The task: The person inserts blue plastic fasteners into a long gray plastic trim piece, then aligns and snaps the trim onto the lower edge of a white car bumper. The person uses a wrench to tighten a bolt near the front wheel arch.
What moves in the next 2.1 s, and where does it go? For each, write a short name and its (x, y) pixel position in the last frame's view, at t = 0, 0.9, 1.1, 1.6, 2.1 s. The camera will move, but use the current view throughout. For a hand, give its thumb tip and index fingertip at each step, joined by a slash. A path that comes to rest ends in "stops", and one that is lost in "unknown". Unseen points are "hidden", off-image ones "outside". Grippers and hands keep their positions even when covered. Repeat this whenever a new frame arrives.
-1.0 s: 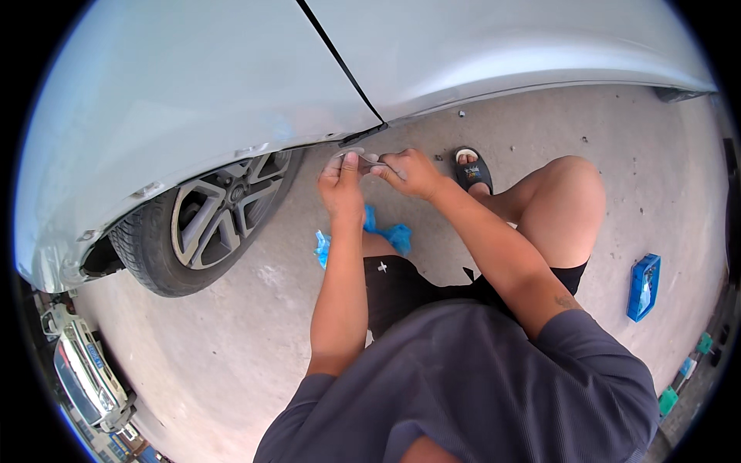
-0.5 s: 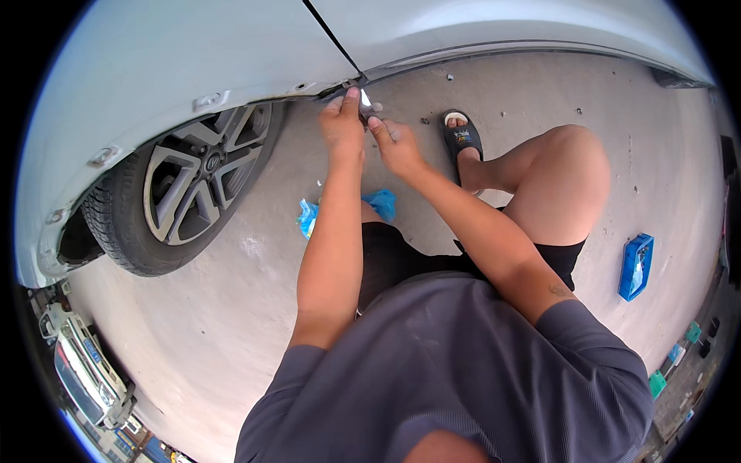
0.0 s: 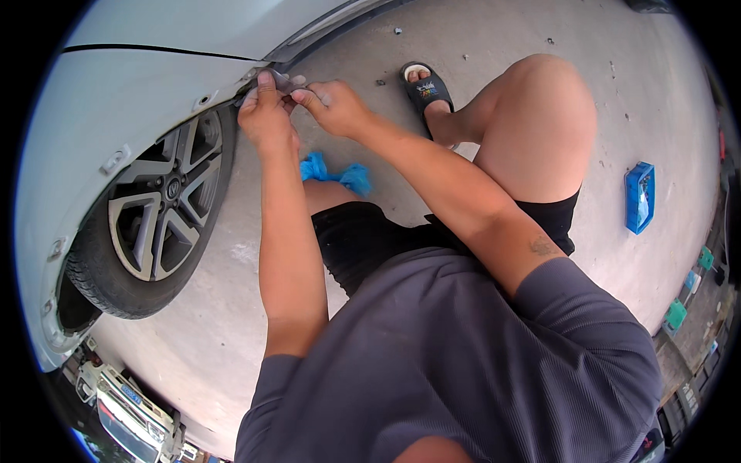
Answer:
flat metal pry tool: (300, 87) (302, 79) (302, 85) (314, 98) (349, 100)
right hand: (292, 98)/(308, 107) (294, 87)/(313, 84) (300, 92)/(318, 89) (316, 109)/(340, 125) (350, 114)/(367, 129)

